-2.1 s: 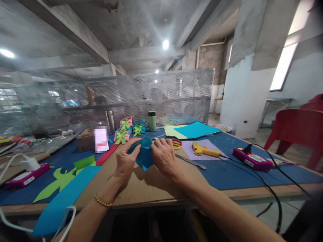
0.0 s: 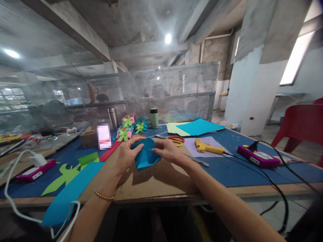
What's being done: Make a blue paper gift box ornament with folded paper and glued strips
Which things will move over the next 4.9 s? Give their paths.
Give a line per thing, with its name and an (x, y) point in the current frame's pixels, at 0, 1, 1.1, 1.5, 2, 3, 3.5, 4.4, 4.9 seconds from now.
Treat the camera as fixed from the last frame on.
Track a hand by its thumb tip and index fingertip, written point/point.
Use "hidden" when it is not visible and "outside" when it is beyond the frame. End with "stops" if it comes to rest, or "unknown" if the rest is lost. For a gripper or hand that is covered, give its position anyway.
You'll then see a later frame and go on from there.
folded blue paper box: (146, 154) (152, 163) (152, 161) (152, 157) stops
left hand: (143, 144)/(144, 138) (148, 143)/(151, 139) (142, 139)/(148, 139) (149, 152)/(152, 148) (147, 151)/(150, 149) (145, 150)/(148, 146) (146, 151)/(149, 144) (151, 150)/(152, 144) (151, 150)/(152, 148)

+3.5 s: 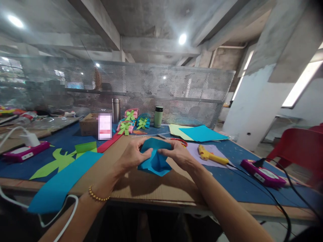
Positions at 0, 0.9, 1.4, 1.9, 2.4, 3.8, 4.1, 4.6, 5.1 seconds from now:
left hand: (152, 149)/(155, 143) (158, 150)/(159, 144) stops
right hand: (158, 152)/(156, 149) (156, 151)/(152, 144) (156, 149)/(153, 142) (156, 145)/(153, 146) (155, 150)/(159, 150) (162, 141)/(165, 144) (162, 141)/(165, 143) (164, 142)/(162, 139) (163, 144)/(161, 141)

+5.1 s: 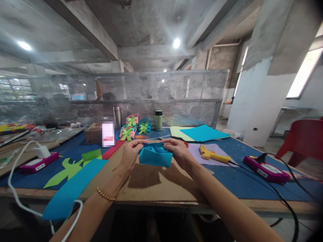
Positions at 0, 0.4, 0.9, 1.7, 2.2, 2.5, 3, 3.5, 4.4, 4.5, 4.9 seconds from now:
folded blue paper box: (156, 155) (155, 156) (155, 158) (154, 164) (155, 166) (155, 167) (154, 163) (154, 163) (158, 159) (158, 159) (158, 162)
left hand: (145, 145)/(147, 143) (149, 143)/(147, 145) (151, 147)/(149, 143) (156, 152)/(154, 154) (155, 153)/(154, 155) (156, 153)/(154, 156) (154, 150)/(151, 153) (155, 150)/(152, 153) (152, 147)/(150, 151) (152, 147)/(150, 151) (155, 149)/(152, 153)
right hand: (163, 147)/(161, 144) (163, 146)/(161, 145) (159, 147)/(162, 150) (158, 151)/(163, 156) (154, 152)/(162, 158) (155, 151)/(163, 157) (155, 149)/(161, 155) (157, 146)/(163, 155) (159, 147)/(161, 152) (159, 147)/(160, 152) (157, 150)/(160, 154)

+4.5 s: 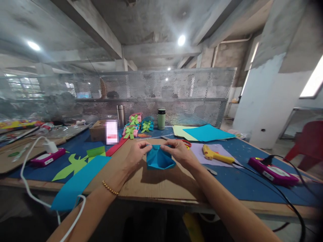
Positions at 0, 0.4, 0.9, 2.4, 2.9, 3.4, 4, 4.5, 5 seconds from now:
folded blue paper box: (160, 158) (160, 161) (160, 162) (161, 160) (163, 160) (162, 164) (160, 164) (158, 163) (158, 165)
left hand: (154, 146)/(152, 149) (157, 147)/(155, 152) (157, 149)/(154, 155) (158, 149)/(156, 152) (155, 146)/(151, 155) (159, 150)/(155, 156) (158, 151)/(155, 157) (157, 151)/(153, 157) (159, 153)/(155, 159)
right hand: (161, 146)/(162, 151) (159, 149)/(162, 153) (159, 149)/(161, 153) (158, 148)/(159, 146) (159, 148)/(161, 150) (157, 150)/(159, 153) (159, 150)/(165, 154) (160, 147)/(168, 155) (159, 150)/(168, 155)

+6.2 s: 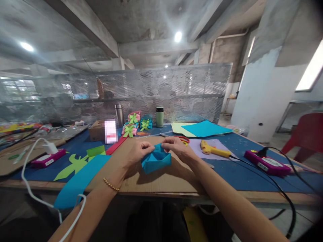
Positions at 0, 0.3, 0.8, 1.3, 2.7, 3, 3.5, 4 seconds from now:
folded blue paper box: (156, 159) (157, 159) (156, 160) (157, 161) (158, 162) (160, 163) (160, 160) (163, 163)
right hand: (162, 147)/(161, 148) (161, 146)/(162, 148) (161, 146)/(164, 149) (157, 145)/(164, 151) (156, 147)/(165, 152) (156, 149)/(164, 154) (157, 147)/(166, 151) (156, 150)/(165, 154)

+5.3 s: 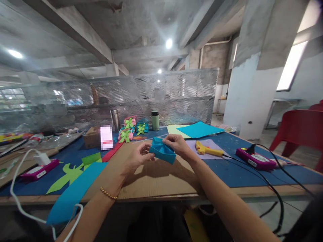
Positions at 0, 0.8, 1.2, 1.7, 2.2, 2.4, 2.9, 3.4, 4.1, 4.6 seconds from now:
folded blue paper box: (163, 150) (158, 147) (150, 142) stops
left hand: (157, 155)/(155, 149) (154, 155)/(152, 150) (148, 150)/(147, 145) (150, 148)/(148, 142) (153, 151)/(152, 144) (152, 151)/(152, 146) (152, 151)/(154, 144) (150, 145)/(149, 145) (150, 147)/(147, 150) (149, 149)/(147, 152)
right hand: (162, 140)/(165, 145) (162, 140)/(161, 142) (156, 143)/(155, 140) (158, 143)/(156, 136) (156, 144)/(153, 137) (154, 145)/(152, 138) (153, 147)/(150, 144) (153, 147)/(150, 147) (153, 149)/(150, 149) (154, 150)/(150, 150)

